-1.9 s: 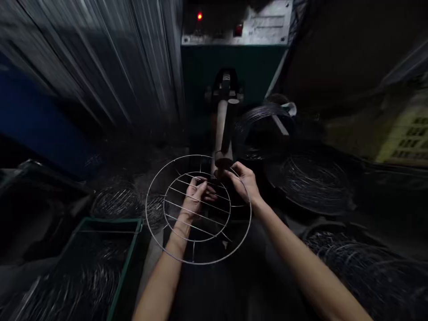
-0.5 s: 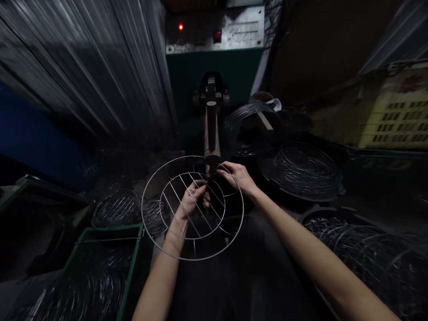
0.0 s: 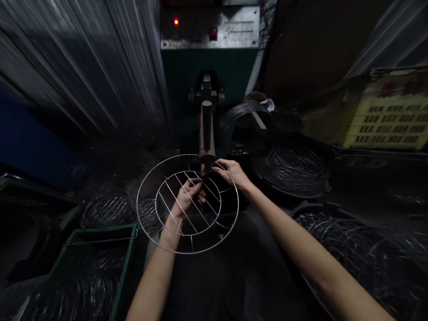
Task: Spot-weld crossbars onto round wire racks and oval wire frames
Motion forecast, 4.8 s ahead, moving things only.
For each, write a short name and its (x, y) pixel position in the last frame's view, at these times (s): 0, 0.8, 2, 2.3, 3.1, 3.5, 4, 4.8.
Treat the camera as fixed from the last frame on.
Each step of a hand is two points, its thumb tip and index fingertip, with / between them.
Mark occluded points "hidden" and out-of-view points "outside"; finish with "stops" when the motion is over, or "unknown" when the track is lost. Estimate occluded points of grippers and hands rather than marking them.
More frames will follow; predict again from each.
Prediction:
round wire rack with crossbars: (188, 203) (195, 205) (188, 208) (185, 210) (181, 195) (181, 191) (183, 193) (187, 199)
left hand: (202, 184)/(200, 180) (196, 186)/(193, 183) (181, 196)/(173, 197) (179, 199)/(171, 202) (176, 188)/(170, 192) (176, 185)/(170, 189) (178, 189)/(177, 183) (184, 193)/(196, 182)
right hand: (211, 167)/(210, 168) (233, 228)/(232, 227) (229, 192)/(224, 183) (227, 188)/(226, 182) (215, 170)/(216, 171) (215, 168)/(215, 169) (226, 195)/(225, 184) (216, 170)/(219, 170)

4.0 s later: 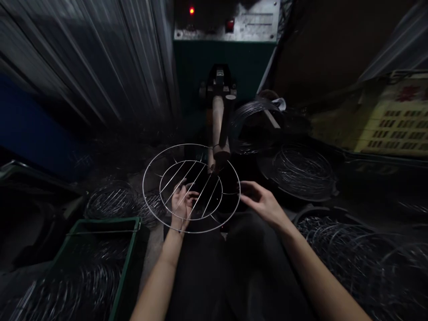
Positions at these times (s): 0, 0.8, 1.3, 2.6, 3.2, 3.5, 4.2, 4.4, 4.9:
round wire rack with crossbars: (191, 188) (195, 195) (194, 192) (197, 198) (195, 194) stops
left hand: (186, 184)/(185, 178) (193, 189)/(204, 178) (192, 185)/(203, 176) (209, 197)/(198, 181) (204, 199)/(197, 178) (202, 204)/(196, 179) (207, 200)/(189, 181) stops
right hand: (236, 193)/(234, 182) (226, 167)/(229, 167) (222, 164)/(225, 164) (225, 165)/(223, 166) (229, 169)/(227, 164) (242, 186)/(239, 183) (225, 165)/(223, 165) (225, 164)/(222, 165) (227, 166)/(225, 162)

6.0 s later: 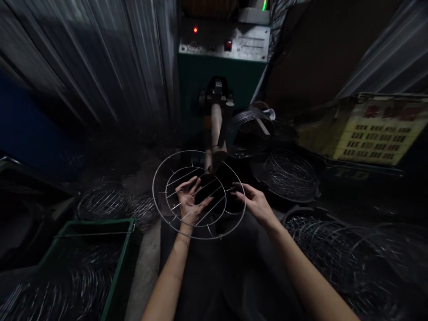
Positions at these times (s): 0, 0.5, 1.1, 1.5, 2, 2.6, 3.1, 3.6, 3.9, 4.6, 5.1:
round wire rack with crossbars: (199, 194) (195, 194) (193, 193) (192, 188) (190, 183) (190, 183) (190, 182) (195, 188) (196, 188) (196, 195) (206, 204)
left hand: (212, 199)/(190, 185) (208, 195)/(187, 187) (206, 192)/(185, 186) (207, 186)/(185, 182) (205, 182)/(184, 177) (206, 183)/(184, 178) (179, 176)/(193, 175) (187, 177)/(204, 176) (188, 177)/(204, 175) (189, 185)/(204, 177) (197, 194)/(213, 191)
right hand: (237, 191)/(234, 183) (231, 180)/(234, 179) (226, 176)/(229, 176) (223, 169)/(225, 171) (221, 166)/(222, 168) (219, 165)/(221, 167) (230, 192)/(230, 187) (233, 185)/(233, 185) (232, 184)/(233, 185) (236, 190)/(232, 189) (244, 207)/(240, 205)

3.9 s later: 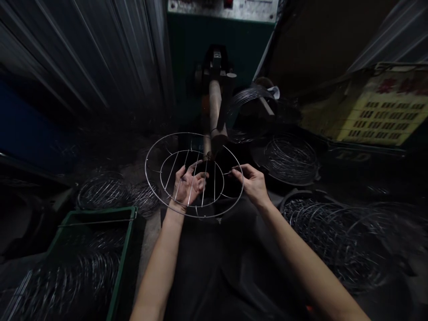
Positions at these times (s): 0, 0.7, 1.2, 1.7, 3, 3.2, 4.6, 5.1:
round wire rack with crossbars: (194, 175) (193, 182) (204, 189) (209, 207) (220, 223) stops
left hand: (185, 164)/(202, 161) (187, 172)/(202, 164) (196, 182)/(212, 178) (200, 196)/(217, 190) (195, 224)/(197, 212) (195, 230)/(196, 213) (172, 220)/(163, 206) unknown
right hand: (232, 170)/(233, 170) (236, 176)/(232, 175) (244, 192)/(240, 190) (250, 206)/(246, 206) (265, 208)/(267, 204) (262, 206)/(264, 202) (263, 94)/(261, 91) (261, 92)/(256, 89)

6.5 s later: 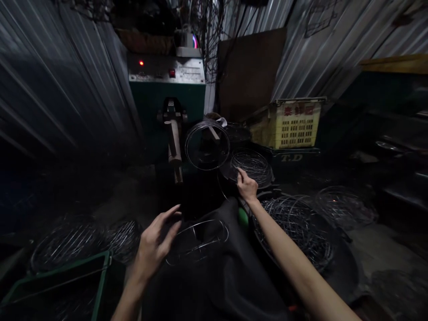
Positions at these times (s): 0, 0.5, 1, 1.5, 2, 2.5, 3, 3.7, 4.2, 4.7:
round wire rack with crossbars: (197, 242) (197, 242) (197, 242) (197, 242) (197, 242) (197, 242) (202, 246) (199, 243) (185, 210) (181, 198)
single wire ring: (229, 181) (238, 171) (236, 168) (228, 166) (233, 171) (201, 235) (198, 234) (196, 226) (184, 200) (178, 185)
left hand: (177, 224)/(175, 206) (217, 177)/(211, 175) unknown
right hand: (240, 174)/(239, 167) (259, 167)/(256, 163) (259, 166)/(256, 165) (245, 147)/(243, 149) (260, 164)/(250, 153) (225, 236)/(214, 227) (216, 226)/(207, 225) (216, 221)/(207, 218) (198, 197)/(192, 198) (192, 182)/(186, 183)

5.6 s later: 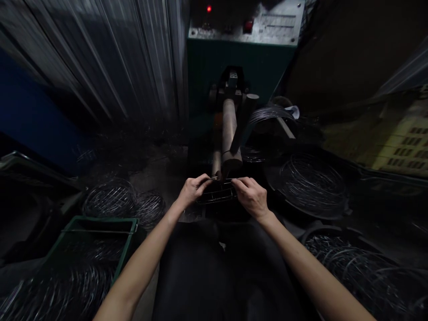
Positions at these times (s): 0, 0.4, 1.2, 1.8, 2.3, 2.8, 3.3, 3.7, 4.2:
round wire rack with crossbars: (217, 192) (218, 192) (217, 192) (222, 193) (216, 200) (216, 204) (217, 193) stops
single wire ring: (221, 181) (222, 181) (221, 180) (229, 180) (218, 192) (218, 195) (220, 185) (219, 180) (222, 181)
left hand: (211, 182)/(211, 184) (212, 181)/(213, 184) (211, 180)/(210, 184) (211, 179)/(209, 183) (201, 190)/(201, 177) (209, 200)/(211, 196) (212, 191)/(212, 186) (212, 185)/(212, 180) (213, 187)/(213, 180)
right hand: (237, 184)/(231, 181) (238, 184)/(233, 181) (236, 182)/(233, 180) (248, 181)/(245, 175) (237, 198)/(233, 196) (227, 197)/(225, 187) (229, 187)/(227, 183) (227, 182)/(226, 178) (237, 183)/(237, 178)

